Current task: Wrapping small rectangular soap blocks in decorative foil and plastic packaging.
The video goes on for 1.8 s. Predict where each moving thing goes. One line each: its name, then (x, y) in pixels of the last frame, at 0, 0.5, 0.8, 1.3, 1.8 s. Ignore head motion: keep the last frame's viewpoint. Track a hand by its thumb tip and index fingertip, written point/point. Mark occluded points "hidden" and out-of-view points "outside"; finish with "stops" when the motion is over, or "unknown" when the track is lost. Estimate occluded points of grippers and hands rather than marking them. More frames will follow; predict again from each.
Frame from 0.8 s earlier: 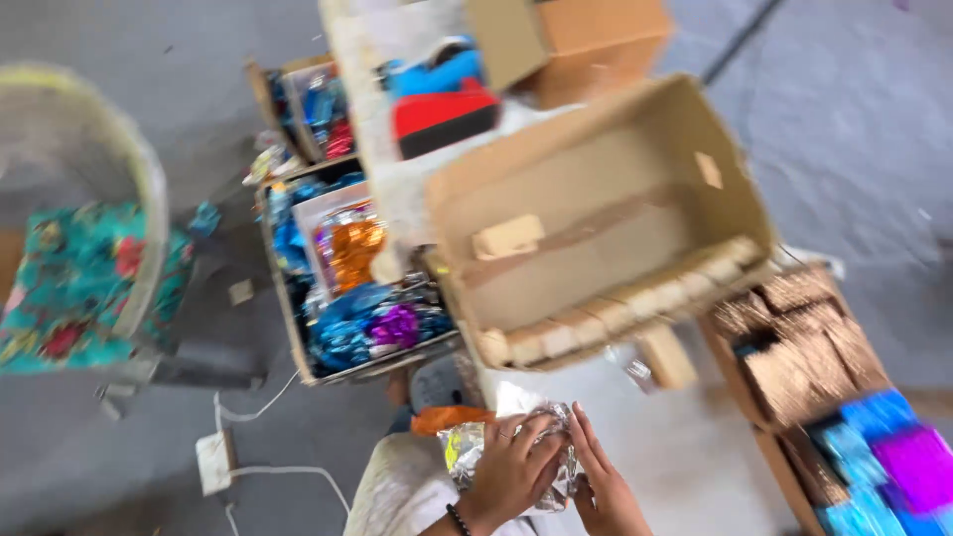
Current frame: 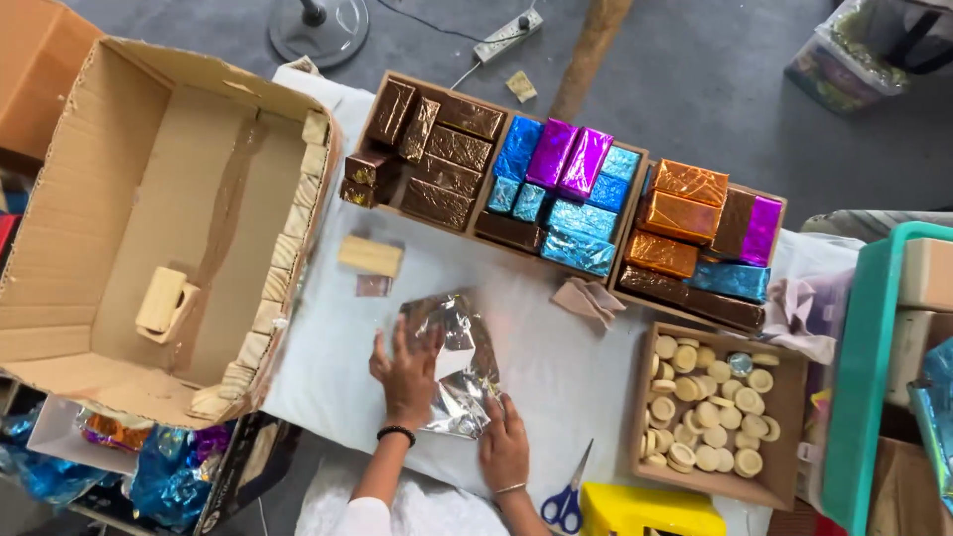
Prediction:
left hand: (435, 353)/(439, 328) (430, 357)/(424, 333) (423, 374)/(395, 350) (425, 398)/(414, 378) (421, 372)/(417, 381)

